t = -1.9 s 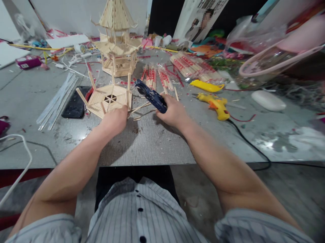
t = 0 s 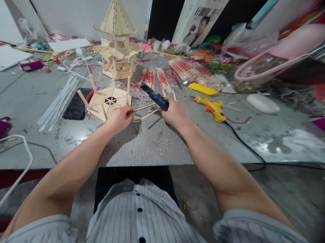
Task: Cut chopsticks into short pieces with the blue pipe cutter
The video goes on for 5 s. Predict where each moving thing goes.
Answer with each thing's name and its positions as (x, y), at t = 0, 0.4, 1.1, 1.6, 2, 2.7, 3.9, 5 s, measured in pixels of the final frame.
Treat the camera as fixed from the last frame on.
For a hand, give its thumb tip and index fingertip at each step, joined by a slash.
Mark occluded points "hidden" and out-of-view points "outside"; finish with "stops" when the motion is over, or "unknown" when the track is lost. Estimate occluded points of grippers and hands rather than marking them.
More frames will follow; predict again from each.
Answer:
right hand: (160, 109)/(163, 103) (155, 109)/(165, 100) (152, 111)/(163, 102) (155, 107)/(160, 104) (155, 106)/(160, 103) (149, 83)/(151, 84) (159, 87)/(162, 84) (162, 82)/(159, 83)

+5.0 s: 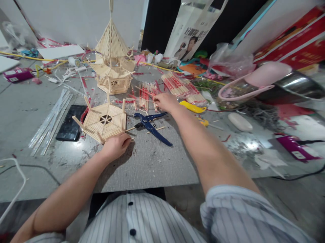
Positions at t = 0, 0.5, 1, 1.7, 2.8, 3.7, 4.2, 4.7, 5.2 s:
long wooden chopstick: (146, 92) (144, 93) (155, 93) (150, 122) (155, 124) (161, 125) (161, 123) stops
left hand: (129, 140)/(129, 142) (129, 140)/(129, 142) (129, 140)/(129, 141) (120, 131)/(130, 136) (130, 133)/(130, 138) (135, 138)/(133, 141) (133, 144)/(133, 143) (134, 139)/(132, 141) (136, 139)/(134, 143)
right hand: (156, 102)/(154, 102) (156, 102)/(155, 101) (167, 101)/(164, 103) (167, 123)/(172, 132) (157, 136)/(153, 126) (147, 133)/(145, 131) (148, 130)/(149, 132) (146, 133)/(147, 134) (148, 131)/(147, 130)

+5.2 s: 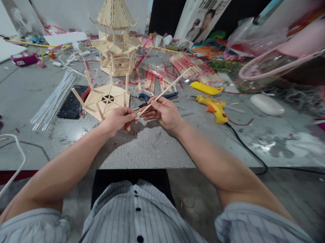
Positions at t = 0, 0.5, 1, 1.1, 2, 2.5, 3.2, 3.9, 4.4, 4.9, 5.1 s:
long wooden chopstick: (165, 91) (165, 93) (166, 92) (166, 92) (163, 99) (150, 60) (156, 92) (157, 92) (150, 89) (151, 87) (151, 86)
left hand: (137, 115)/(135, 118) (137, 115)/(135, 117) (138, 118)/(140, 117) (139, 119)/(140, 119) (136, 120)/(134, 123) (132, 105)/(130, 109) (132, 115)/(131, 118) (133, 116)/(132, 120) (132, 115)/(130, 119) stops
right hand: (150, 101)/(150, 104) (144, 110)/(146, 107) (145, 110)/(147, 108) (145, 110)/(147, 108) (205, 72)/(190, 81) (169, 92)/(173, 92) (147, 109)/(146, 113) (149, 104)/(147, 106) (159, 89)/(157, 87) (162, 80)/(164, 79) (167, 85)/(168, 84)

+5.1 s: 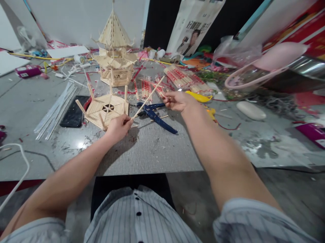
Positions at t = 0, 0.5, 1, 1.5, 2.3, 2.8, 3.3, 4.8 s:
chopstick pair in red-printed wrapper: (156, 89) (172, 81) (171, 79) (168, 78) (167, 81) (166, 83) (167, 81) hidden
right hand: (163, 96)/(164, 95) (162, 104)/(162, 99) (157, 108)/(158, 104) (152, 109)/(160, 108) (152, 109)/(159, 109) (154, 106)/(157, 110) (152, 108)/(154, 109) (153, 106)/(151, 107)

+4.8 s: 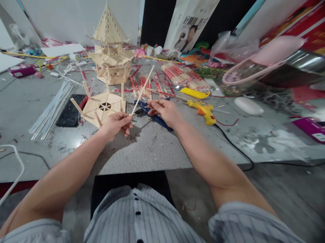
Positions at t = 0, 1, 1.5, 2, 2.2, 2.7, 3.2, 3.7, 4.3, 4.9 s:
long wooden chopstick: (143, 90) (155, 97) (160, 80) hidden hidden hidden hidden hidden hidden hidden
pair of wooden chopsticks: hidden hidden hidden hidden (143, 86) (143, 85) (146, 80) (139, 93) (149, 101) (154, 107)
clear red-printed chopstick wrapper: hidden hidden hidden hidden (143, 86) (143, 85) (146, 78) (138, 95) (146, 105) (142, 116)
left hand: (132, 118)/(130, 120) (139, 127)/(136, 130) (137, 126)/(134, 130) (136, 126)/(134, 130) (136, 126)/(133, 131) (136, 126)/(133, 131) (135, 125)/(133, 129) (134, 116)/(133, 121) (136, 118)/(133, 123) (135, 120)/(132, 126)
right hand: (149, 103)/(148, 104) (137, 122)/(137, 121) (154, 93)/(157, 97) (144, 94)/(143, 95) (147, 92)/(148, 92) (142, 94)/(145, 94) (148, 95)/(150, 94) (127, 132)/(131, 131) (151, 101)/(147, 104) (144, 107)/(142, 114)

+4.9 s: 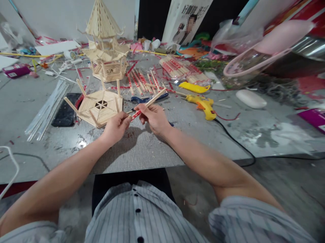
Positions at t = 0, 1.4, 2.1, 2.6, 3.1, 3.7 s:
short chopstick piece: hidden hidden (127, 112) (127, 113) (129, 121) hidden
pair of wooden chopsticks: (149, 103) (205, 89) (155, 90) (144, 83) (135, 78) (135, 100)
clear red-printed chopstick wrapper: (138, 113) (132, 106) (141, 96) hidden hidden hidden
chopstick pair in red-printed wrapper: (141, 80) (141, 80) (141, 80) (141, 80) (135, 83) (130, 78)
left hand: (130, 118)/(127, 124) (122, 114)/(121, 120) (126, 115)/(126, 120) (125, 120)/(129, 118) (124, 123)/(133, 123) (132, 117)/(130, 124)
right hand: (138, 103)/(137, 112) (231, 66)/(214, 73) (141, 75)/(143, 85) unknown

